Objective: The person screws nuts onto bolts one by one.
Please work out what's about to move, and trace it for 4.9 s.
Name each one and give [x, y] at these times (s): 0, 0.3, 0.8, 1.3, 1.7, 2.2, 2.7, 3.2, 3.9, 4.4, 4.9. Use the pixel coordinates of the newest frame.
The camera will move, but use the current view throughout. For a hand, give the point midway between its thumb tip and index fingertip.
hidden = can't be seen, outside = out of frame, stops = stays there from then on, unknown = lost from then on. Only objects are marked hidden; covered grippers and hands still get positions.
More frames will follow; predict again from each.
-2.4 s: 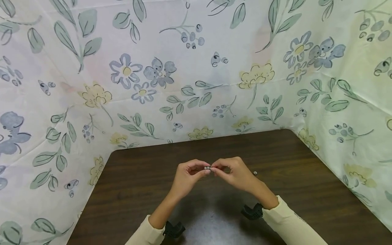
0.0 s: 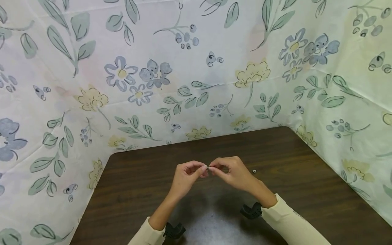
short silver bolt with nut: [208, 168] [205, 167] [208, 170] [206, 174] [207, 173] [204, 168] [206, 170] [204, 173] [200, 172] [199, 171] [197, 183]
left hand: [205, 169] [207, 168] [205, 169] [206, 170] [205, 170] [206, 169] [205, 168] [205, 169] [205, 169] [200, 175] [194, 185]
right hand: [209, 171] [210, 171] [209, 172] [209, 172] [209, 172] [209, 172] [210, 172] [210, 172] [207, 173] [201, 175] [196, 184]

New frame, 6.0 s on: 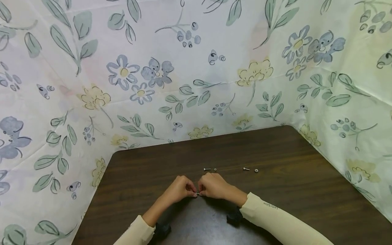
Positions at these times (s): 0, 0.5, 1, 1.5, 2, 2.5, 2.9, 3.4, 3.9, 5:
short silver bolt with nut: [198, 194] [204, 199] stops
long silver bolt: [207, 169] [207, 169] [207, 169] [207, 168] [207, 169] [202, 165] [200, 166] [201, 159] [205, 156] [205, 155]
small silver nut: [215, 169] [215, 169] [215, 169] [215, 169] [215, 169] [214, 166] [213, 163] [212, 160] [210, 155] [209, 155]
left hand: [196, 196] [196, 187] [199, 173] [203, 170] [205, 171] [200, 167] [198, 167] [198, 161] [200, 157] [202, 156]
right hand: [200, 196] [205, 188] [216, 173] [216, 169] [216, 171] [216, 173] [217, 171] [212, 162] [210, 157] [208, 156]

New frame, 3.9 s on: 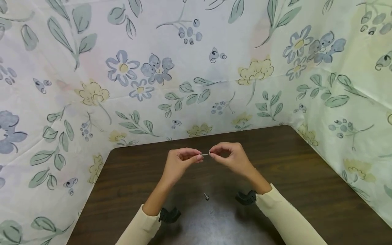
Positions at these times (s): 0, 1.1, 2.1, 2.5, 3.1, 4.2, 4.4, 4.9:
right hand: [210, 155] [208, 154] [212, 160] [208, 158] [211, 160] [210, 162] [211, 164] [209, 160]

